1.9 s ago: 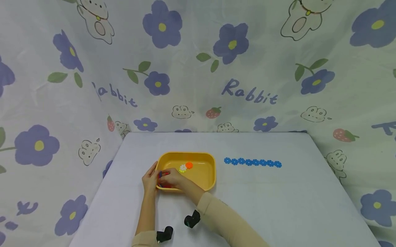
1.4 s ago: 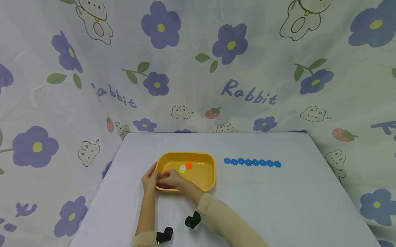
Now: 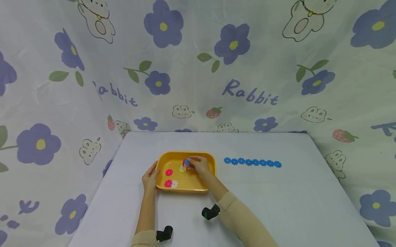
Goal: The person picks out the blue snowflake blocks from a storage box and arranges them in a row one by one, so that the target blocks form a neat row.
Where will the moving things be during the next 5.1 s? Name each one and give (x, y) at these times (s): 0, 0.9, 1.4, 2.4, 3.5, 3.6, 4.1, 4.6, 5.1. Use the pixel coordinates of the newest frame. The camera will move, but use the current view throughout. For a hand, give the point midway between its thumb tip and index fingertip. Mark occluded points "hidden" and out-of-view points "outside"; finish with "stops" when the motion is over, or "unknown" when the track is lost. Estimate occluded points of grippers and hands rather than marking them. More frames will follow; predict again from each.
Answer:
blue snowflake block: (187, 163) (194, 159) (216, 156) (264, 156) (288, 164) stops
pink snowflake block: (184, 163) (174, 166) stops
right hand: (184, 160) (193, 158) (216, 156) (265, 157) (290, 166) stops

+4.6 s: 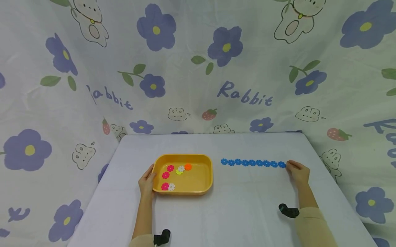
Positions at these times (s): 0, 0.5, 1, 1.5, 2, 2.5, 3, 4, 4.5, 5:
blue snowflake block: hidden hidden hidden hidden hidden hidden (162, 188) (161, 180) (166, 178) (181, 167)
right hand: (287, 165) (287, 165) (289, 165) (260, 159) (209, 165) (179, 179) (160, 188) (153, 187) (157, 185) (175, 169)

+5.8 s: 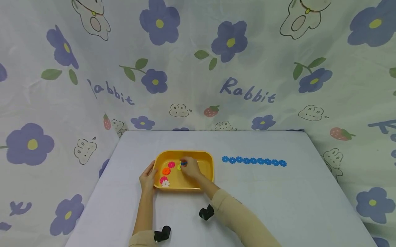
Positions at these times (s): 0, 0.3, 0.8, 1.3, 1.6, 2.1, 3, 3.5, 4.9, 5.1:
blue snowflake block: (184, 163) (184, 163) (185, 163) (183, 161) (185, 160) (200, 153) (257, 154) (284, 160) (291, 162) (290, 163)
right hand: (176, 165) (173, 166) (178, 166) (180, 159) (182, 160) (198, 153) (259, 155) (286, 162) (296, 166) (295, 166)

